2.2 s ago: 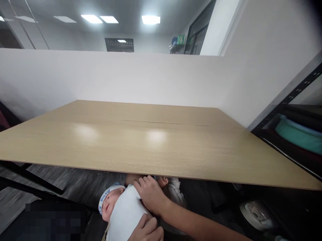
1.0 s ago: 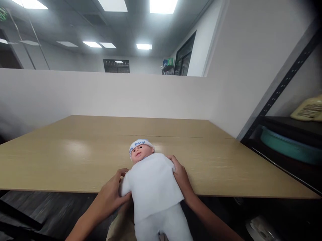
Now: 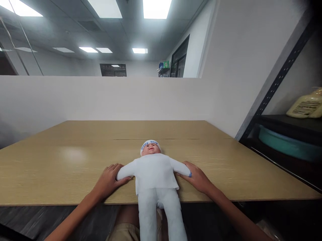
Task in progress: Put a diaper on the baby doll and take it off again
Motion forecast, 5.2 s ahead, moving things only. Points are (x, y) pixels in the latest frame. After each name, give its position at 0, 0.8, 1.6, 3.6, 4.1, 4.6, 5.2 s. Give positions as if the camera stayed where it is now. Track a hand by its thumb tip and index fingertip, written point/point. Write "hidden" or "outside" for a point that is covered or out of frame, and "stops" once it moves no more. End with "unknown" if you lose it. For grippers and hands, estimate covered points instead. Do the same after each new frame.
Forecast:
baby doll in white clothes: (156, 179) (152, 142) (151, 136) (150, 134) stops
white disposable diaper: hidden hidden hidden outside outside (162, 220) (154, 225)
left hand: (130, 176)/(125, 171) (136, 141)/(131, 138) (131, 137)/(128, 134) (160, 235)/(156, 235) outside (151, 232)/(149, 209) (149, 225)/(149, 220)
right hand: (179, 172)/(181, 171) (167, 141)/(169, 140) (169, 137)/(169, 134) (184, 235)/(186, 228) outside/(176, 239) outside/(174, 219) (165, 219)/(174, 208)

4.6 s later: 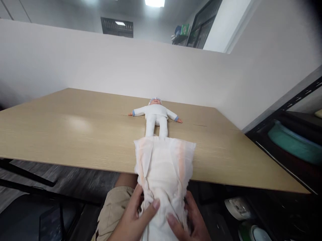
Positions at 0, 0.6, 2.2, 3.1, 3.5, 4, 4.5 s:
baby doll in white clothes: (156, 114) (156, 114) (158, 114) (160, 104) (155, 109) (156, 113) (155, 115)
white disposable diaper: (162, 191) (154, 193) (152, 172) (156, 133) stops
left hand: (154, 201)/(152, 181) (151, 194)/(150, 189) (166, 138)/(170, 137) (165, 104)/(168, 100) (166, 112)/(168, 106) (151, 129)/(154, 125) (137, 135)/(150, 134)
right hand: (170, 216)/(174, 193) (165, 191)/(173, 184) (149, 170)/(148, 152) (148, 121)/(147, 116) (162, 124)/(161, 122) (168, 130)/(162, 127) (171, 135)/(164, 135)

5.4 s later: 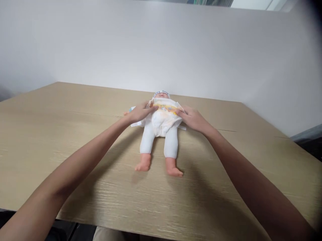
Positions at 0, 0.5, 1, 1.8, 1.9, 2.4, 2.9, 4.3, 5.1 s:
white disposable diaper: (163, 119) (162, 133) (165, 141) (164, 145) (163, 146) (165, 142) (161, 139) (159, 139) (164, 143)
right hand: (175, 111)/(174, 115) (173, 122)/(169, 125) (189, 140)/(192, 141) (187, 130)/(191, 137) (180, 127)/(182, 133) (181, 142)/(173, 130) (173, 127)/(169, 120) (159, 123)/(154, 115) (172, 164)/(172, 163)

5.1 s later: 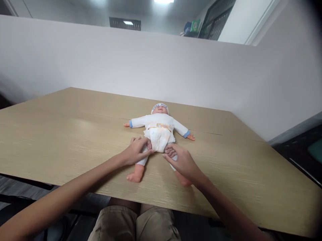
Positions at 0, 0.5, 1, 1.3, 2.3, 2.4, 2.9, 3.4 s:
left hand: (155, 150)/(150, 149) (158, 148)/(150, 148) (157, 147)/(152, 147) (155, 145)/(149, 140) unknown
right hand: (165, 154)/(166, 153) (163, 149)/(164, 152) (162, 151)/(165, 149) (166, 146)/(172, 143) (166, 145)/(168, 147) (164, 146)/(166, 149) (165, 145)/(167, 149) (166, 145)/(168, 148)

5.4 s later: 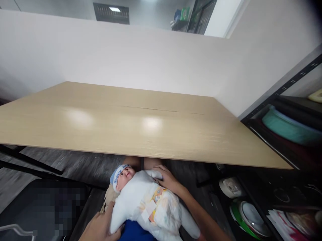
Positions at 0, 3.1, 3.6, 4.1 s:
white disposable diaper: (161, 209) hidden (160, 161) (158, 164)
left hand: (124, 220)/(120, 206) (181, 235)/(178, 207) (180, 229)/(178, 207) (180, 232)/(177, 207)

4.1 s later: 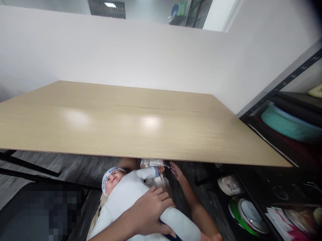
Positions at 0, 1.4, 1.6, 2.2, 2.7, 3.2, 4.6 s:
baby doll in white clothes: (137, 205) (122, 212) (143, 202) (153, 156) (154, 155) (152, 136) (154, 104)
right hand: (171, 159)/(170, 162) (130, 186)/(124, 171) (160, 163)/(161, 148) (178, 140)/(175, 136) (181, 146)/(179, 142) (175, 133)/(177, 132) (168, 106)/(172, 102)

